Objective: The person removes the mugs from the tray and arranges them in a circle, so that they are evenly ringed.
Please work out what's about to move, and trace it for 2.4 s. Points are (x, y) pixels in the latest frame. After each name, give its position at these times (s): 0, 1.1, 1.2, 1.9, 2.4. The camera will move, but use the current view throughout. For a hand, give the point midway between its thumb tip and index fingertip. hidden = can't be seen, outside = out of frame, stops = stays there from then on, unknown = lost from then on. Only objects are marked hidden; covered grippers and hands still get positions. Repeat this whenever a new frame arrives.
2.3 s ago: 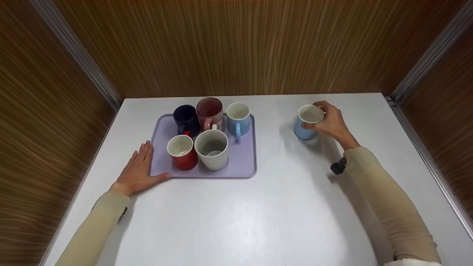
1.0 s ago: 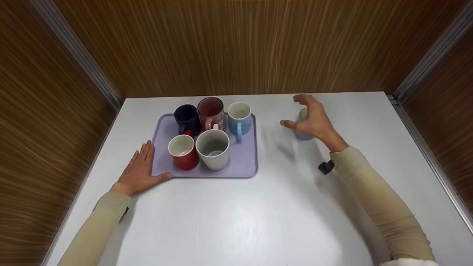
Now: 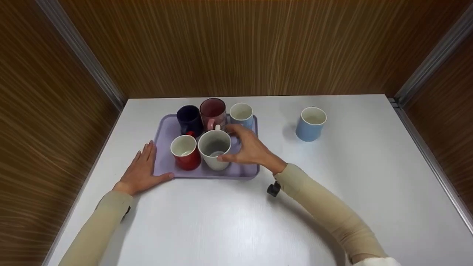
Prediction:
large white mug: (215, 150) (216, 150) (216, 150) (227, 150) (250, 145)
right hand: (226, 142) (219, 146) (220, 145) (228, 147) (252, 141)

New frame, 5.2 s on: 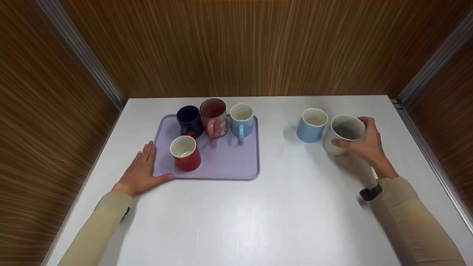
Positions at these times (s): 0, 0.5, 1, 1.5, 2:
right hand: (349, 128) (346, 128) (345, 128) (349, 120) (304, 112)

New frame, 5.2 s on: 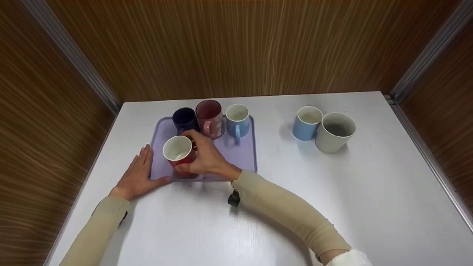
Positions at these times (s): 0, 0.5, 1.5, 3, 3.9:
red mug with white interior: (180, 154) (190, 152) (245, 149) (324, 163) (333, 159)
right hand: (183, 150) (194, 149) (247, 145) (327, 159) (337, 156)

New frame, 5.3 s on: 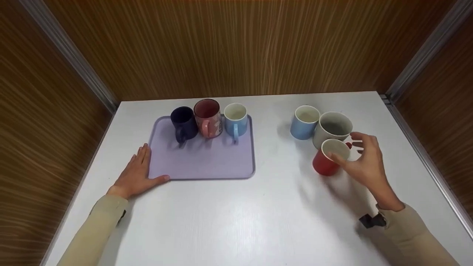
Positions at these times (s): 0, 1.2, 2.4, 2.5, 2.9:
right hand: (344, 143) (259, 123) (236, 133) stops

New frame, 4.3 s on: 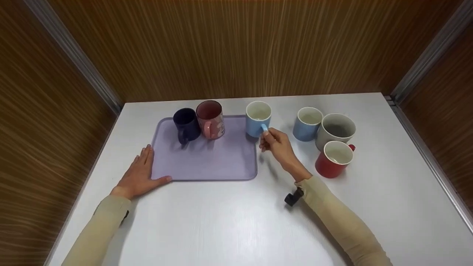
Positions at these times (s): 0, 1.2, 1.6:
light blue mug: (258, 119) (285, 133) (288, 132)
right hand: (266, 134) (297, 144) (300, 145)

